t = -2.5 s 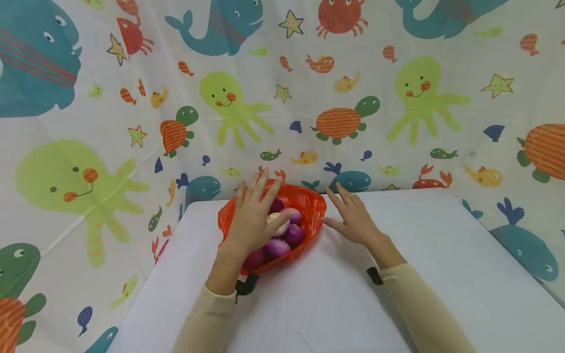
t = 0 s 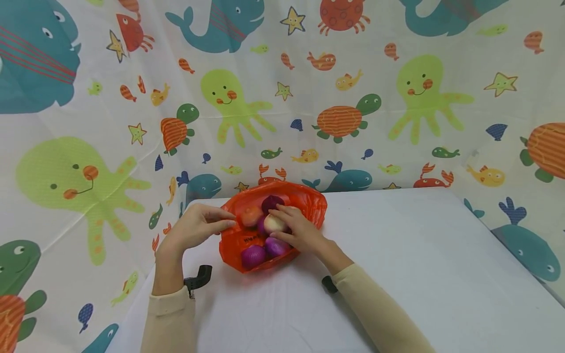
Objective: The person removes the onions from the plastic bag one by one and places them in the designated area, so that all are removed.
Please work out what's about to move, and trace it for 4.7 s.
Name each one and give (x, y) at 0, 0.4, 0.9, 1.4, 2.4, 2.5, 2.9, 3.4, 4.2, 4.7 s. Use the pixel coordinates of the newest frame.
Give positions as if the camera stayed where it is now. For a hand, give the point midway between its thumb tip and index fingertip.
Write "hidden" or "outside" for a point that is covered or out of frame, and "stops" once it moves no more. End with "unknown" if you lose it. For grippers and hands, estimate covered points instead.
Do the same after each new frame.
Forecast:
white onion: (275, 224) (279, 221) (312, 196) (340, 193) (376, 200) (381, 200) (395, 204) (398, 204) (414, 203) (417, 204)
right hand: (265, 225) (269, 221) (303, 198) (331, 192) (371, 195) (376, 196) (392, 200) (395, 199) (411, 200) (416, 201)

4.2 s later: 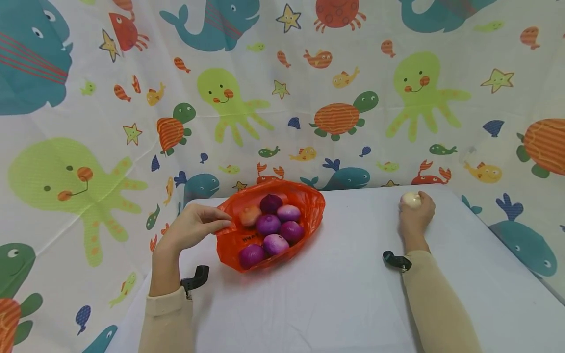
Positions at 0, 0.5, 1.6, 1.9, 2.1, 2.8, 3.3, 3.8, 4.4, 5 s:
right hand: (409, 198) (414, 198) (331, 180) (315, 186) (304, 194) (282, 220) (281, 228) (281, 232) (283, 235) (283, 229)

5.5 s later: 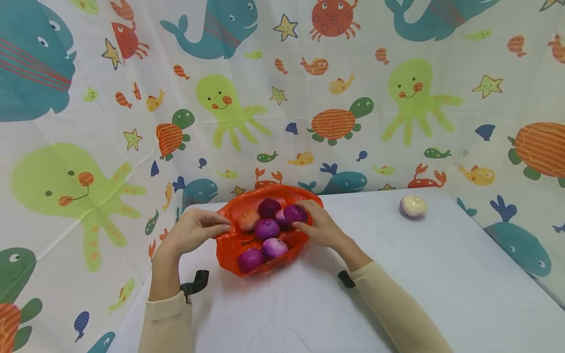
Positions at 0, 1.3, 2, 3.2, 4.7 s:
dark purple onion: (295, 215) (334, 192) (356, 194) (379, 199) (385, 205)
right hand: (288, 215) (327, 192) (348, 193) (373, 197) (381, 203)

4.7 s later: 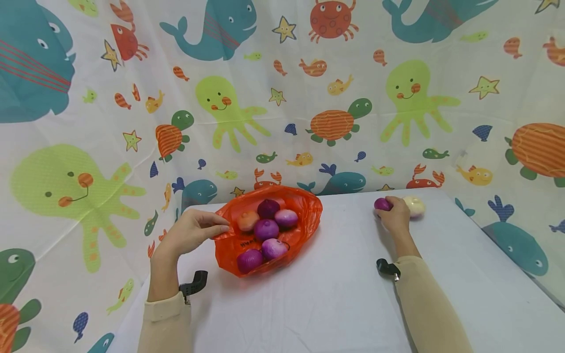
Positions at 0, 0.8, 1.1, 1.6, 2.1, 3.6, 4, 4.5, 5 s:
right hand: (380, 204) (375, 198) (358, 191) (327, 191) (298, 202) (264, 237) (261, 245) (261, 249) (261, 253)

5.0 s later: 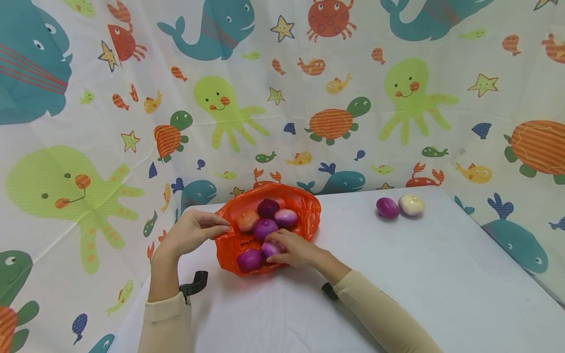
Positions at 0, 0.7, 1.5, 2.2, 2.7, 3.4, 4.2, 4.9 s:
light purple and white onion: (272, 250) (273, 238) (291, 212) (315, 199) (326, 195) (338, 197) (351, 197) (358, 200)
right hand: (260, 253) (262, 240) (281, 212) (305, 197) (316, 193) (328, 194) (343, 194) (349, 197)

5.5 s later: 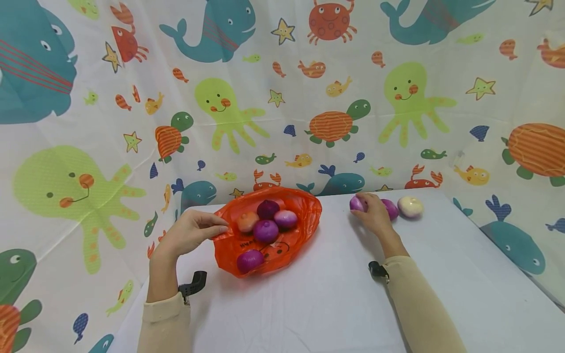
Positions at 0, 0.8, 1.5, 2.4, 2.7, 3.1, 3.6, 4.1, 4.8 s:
right hand: (351, 202) (351, 208) (352, 209) (353, 209) (351, 208) (343, 201) (331, 194) (316, 197) (294, 204)

